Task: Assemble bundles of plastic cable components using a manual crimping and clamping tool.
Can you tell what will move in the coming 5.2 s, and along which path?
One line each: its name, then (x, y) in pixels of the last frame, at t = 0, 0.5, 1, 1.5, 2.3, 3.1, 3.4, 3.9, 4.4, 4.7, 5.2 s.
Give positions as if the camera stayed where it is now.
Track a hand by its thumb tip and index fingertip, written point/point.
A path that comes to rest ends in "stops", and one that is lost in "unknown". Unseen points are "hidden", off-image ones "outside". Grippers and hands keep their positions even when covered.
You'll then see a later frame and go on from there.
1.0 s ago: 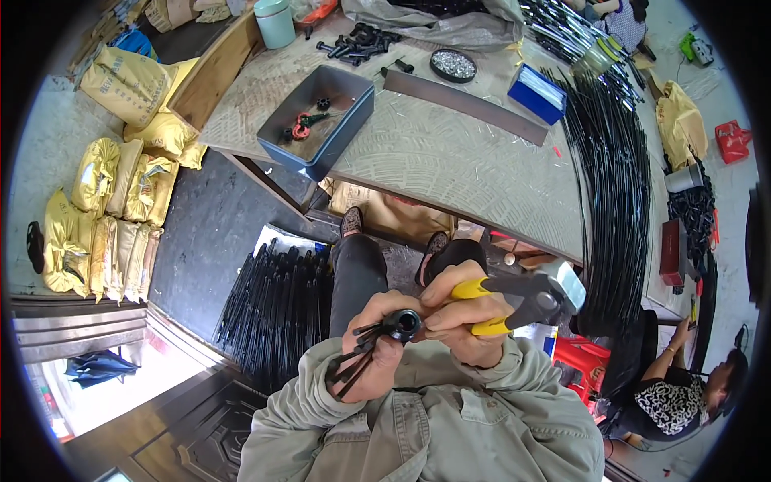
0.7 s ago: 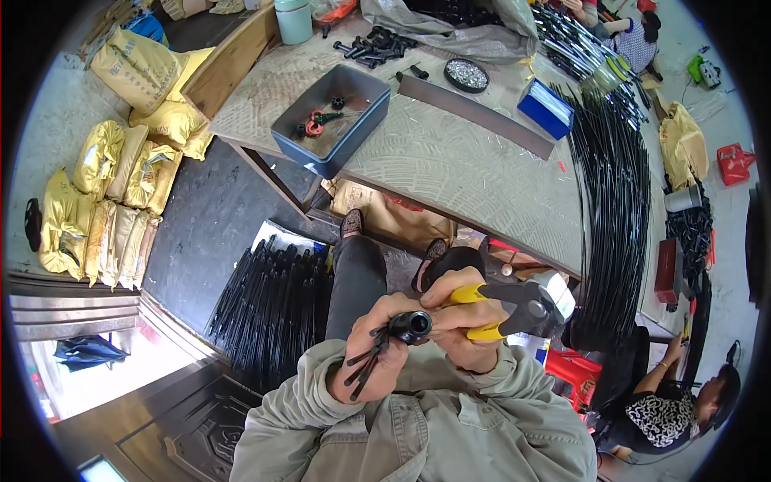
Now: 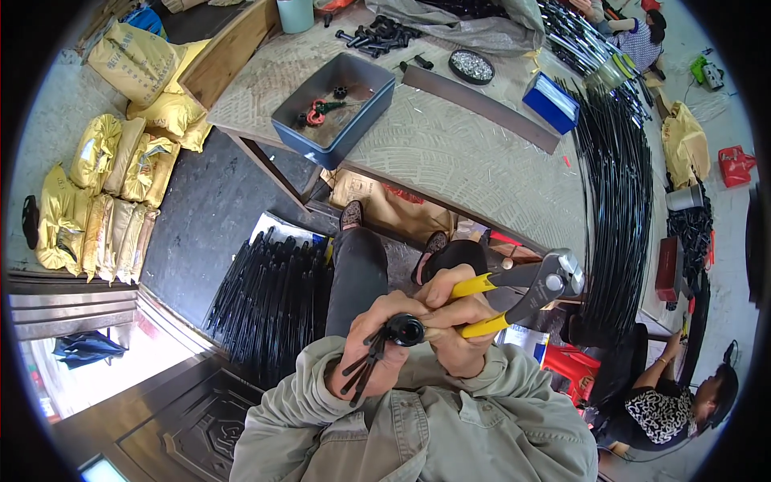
yellow-handled end-cutting pliers: (520, 295) (519, 297) (505, 314) (514, 309) (494, 228) (545, 211) (537, 219) (538, 221) (539, 226) (542, 232) (498, 243)
bundle of black ribs with plastic hub: (385, 340) (380, 340) (378, 338) (372, 335) (389, 305) (473, 243) (461, 249) (465, 259) (461, 261) (462, 262) (386, 273)
left hand: (408, 350)/(419, 307) (400, 350)/(417, 311) (397, 346)/(410, 306) (393, 344)/(409, 305) (396, 321)/(422, 292) (466, 261)/(469, 246) (460, 269)/(460, 244) (462, 272)/(465, 253) (459, 276)/(460, 257) (461, 279)/(462, 259) (383, 273)/(421, 267)
right hand: (408, 341)/(420, 324) (410, 339)/(419, 321) (415, 343)/(419, 320) (401, 334)/(410, 323) (453, 283)/(442, 283) (488, 252)/(478, 253) (474, 262)/(467, 260) (475, 261)/(473, 262) (467, 266)/(467, 265) (465, 269)/(470, 263) (422, 284)/(427, 265)

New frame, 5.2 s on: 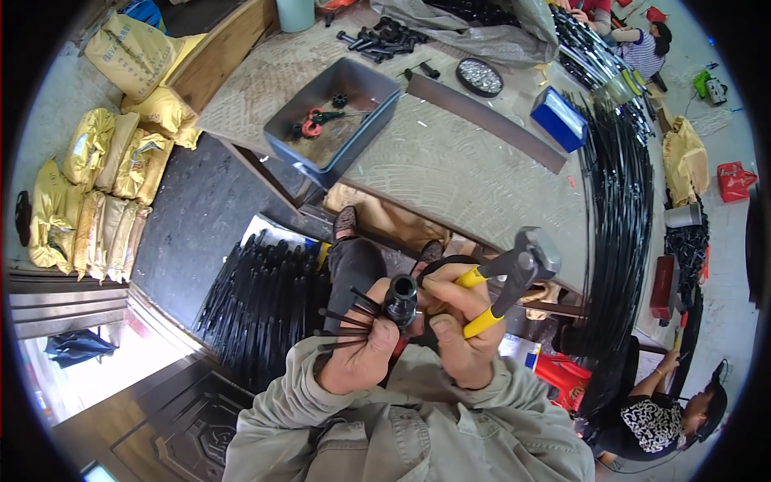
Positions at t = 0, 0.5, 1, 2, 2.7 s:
yellow-handled end-cutting pliers: (504, 281) (434, 348) (447, 351) (464, 376) (382, 367)
bundle of black ribs with plastic hub: (385, 311) (335, 364) (341, 365) (358, 394) (259, 370)
left hand: (384, 316)/(422, 302) (354, 380)/(385, 341) (357, 386)/(384, 334) (386, 409)/(409, 352) (272, 425)/(316, 352)
right hand: (423, 320)/(428, 302) (473, 346)/(468, 333) (499, 340)/(494, 314) (503, 390)/(486, 375) (415, 365)/(415, 355)

